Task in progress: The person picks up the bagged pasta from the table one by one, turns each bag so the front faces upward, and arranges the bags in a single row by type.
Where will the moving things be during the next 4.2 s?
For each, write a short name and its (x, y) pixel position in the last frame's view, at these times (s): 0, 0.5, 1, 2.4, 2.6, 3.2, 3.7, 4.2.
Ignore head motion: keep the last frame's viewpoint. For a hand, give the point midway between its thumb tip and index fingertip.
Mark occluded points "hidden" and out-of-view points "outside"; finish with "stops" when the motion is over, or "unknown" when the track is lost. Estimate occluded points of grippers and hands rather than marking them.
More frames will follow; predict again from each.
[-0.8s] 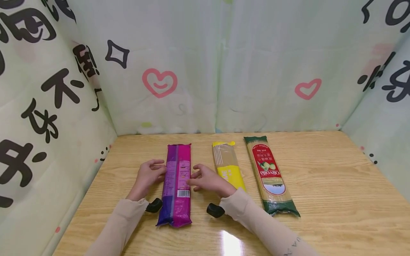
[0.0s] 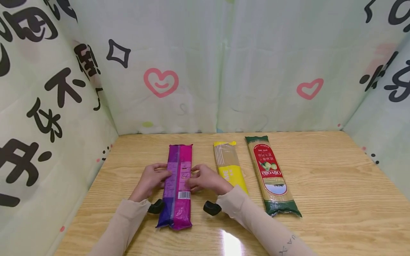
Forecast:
purple and pink spaghetti bag: (177, 185) (177, 185) (179, 186) (184, 180) (185, 179) (186, 174) (187, 173) (189, 173)
left hand: (176, 167) (177, 168) (178, 169) (187, 161) (186, 160) (186, 156) (187, 155) (190, 156)
right hand: (194, 176) (190, 173) (193, 172) (192, 166) (191, 164) (198, 164) (196, 169) (199, 170)

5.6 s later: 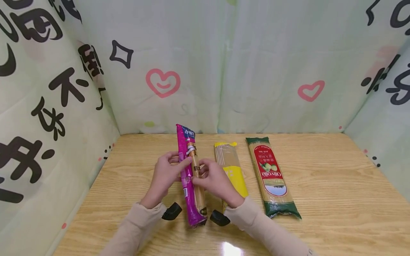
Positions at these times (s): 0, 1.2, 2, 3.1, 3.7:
left hand: (193, 154) (189, 150) (185, 148) (183, 149) (184, 154)
right hand: (199, 172) (201, 175) (202, 176) (199, 175) (200, 180)

